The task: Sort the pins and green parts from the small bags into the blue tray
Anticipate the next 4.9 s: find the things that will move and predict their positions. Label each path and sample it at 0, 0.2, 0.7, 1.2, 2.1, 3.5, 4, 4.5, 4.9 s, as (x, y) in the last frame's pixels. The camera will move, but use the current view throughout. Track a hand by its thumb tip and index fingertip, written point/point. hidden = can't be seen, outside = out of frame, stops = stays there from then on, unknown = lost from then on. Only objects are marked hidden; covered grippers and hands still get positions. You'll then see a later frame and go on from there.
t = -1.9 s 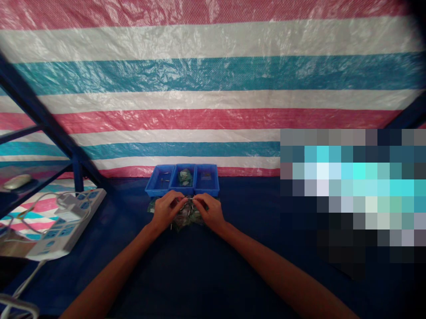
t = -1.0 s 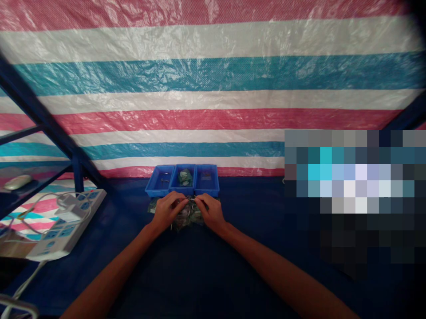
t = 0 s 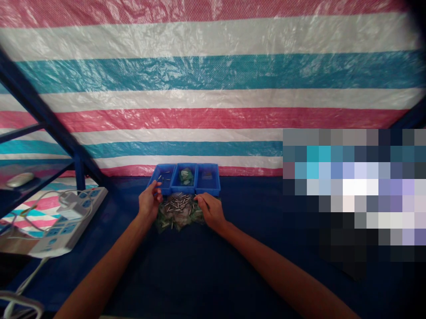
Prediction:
left hand: (158, 181)/(160, 184) (158, 182)/(160, 185) (168, 182)/(171, 182) (185, 198)/(186, 197) (184, 198)/(188, 194) (184, 199)/(186, 194) (183, 195)/(180, 185) (183, 196)/(187, 199) (188, 201)/(188, 200)
right hand: (200, 199)/(193, 202) (200, 199)/(194, 201) (199, 199)/(194, 200) (199, 214)/(201, 208) (203, 201)/(201, 201) (198, 199)/(194, 201) (201, 200)/(194, 191) (197, 200)/(193, 198) (197, 201)/(195, 192)

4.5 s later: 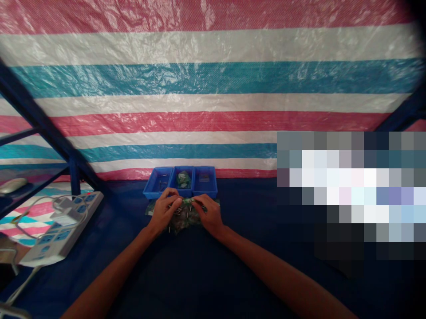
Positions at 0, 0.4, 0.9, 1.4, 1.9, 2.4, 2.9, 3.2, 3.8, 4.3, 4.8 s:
small clear bag with green part: (187, 202) (188, 201) (185, 198) (187, 196) (188, 202) (186, 198) (185, 201) (188, 202) (181, 176) (183, 179) (183, 179)
left hand: (180, 199)/(184, 202) (186, 204)/(185, 203) (181, 196)/(182, 196) (184, 200)/(181, 190) (184, 201)/(184, 199) (182, 199)/(177, 191) (177, 195)/(182, 200) (184, 202)/(183, 202) (176, 173)/(173, 170) (181, 197)/(182, 197) (184, 206)/(186, 205)

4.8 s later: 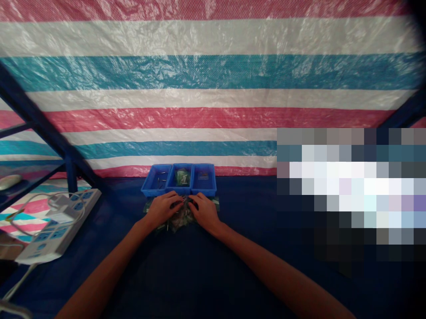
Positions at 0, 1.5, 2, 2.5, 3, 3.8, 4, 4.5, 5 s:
left hand: (182, 204)/(184, 203) (179, 201)/(181, 199) (179, 201)/(181, 198) (178, 201)/(181, 200) (179, 201)/(180, 194) (179, 201)/(181, 199) stops

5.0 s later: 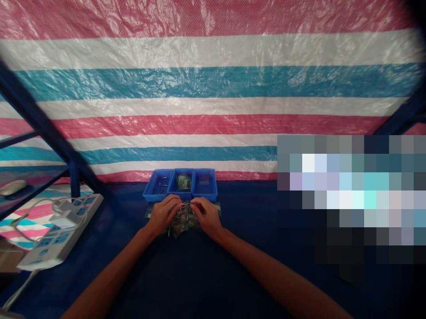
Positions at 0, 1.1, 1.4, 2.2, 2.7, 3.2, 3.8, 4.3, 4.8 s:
left hand: (180, 206)/(184, 206) (180, 206)/(184, 206) (180, 206)/(183, 206) (183, 207)/(185, 206) (178, 201)/(180, 198) (181, 203)/(185, 196) (180, 202)/(184, 195) (181, 202)/(183, 192) (181, 203)/(183, 195)

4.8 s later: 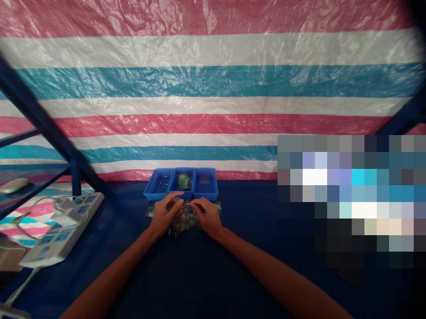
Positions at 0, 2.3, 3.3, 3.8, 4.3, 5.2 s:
left hand: (182, 202)/(183, 195) (180, 209)/(181, 207) (180, 197)/(183, 191) (181, 199)/(181, 187) (182, 201)/(181, 186) (183, 202)/(185, 202)

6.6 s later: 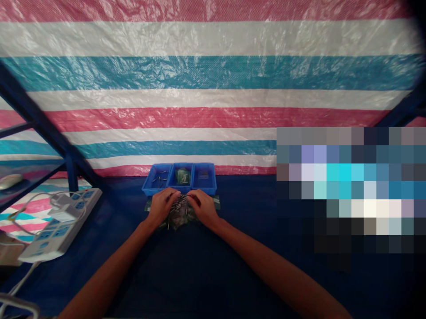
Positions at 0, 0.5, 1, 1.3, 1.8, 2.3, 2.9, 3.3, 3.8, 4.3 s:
left hand: (179, 194)/(180, 197) (182, 197)/(181, 197) (175, 192)/(178, 190) (176, 191)/(178, 192) (179, 193)/(185, 190) (179, 194)/(183, 187) (181, 195)/(183, 193) (179, 193)/(180, 198) stops

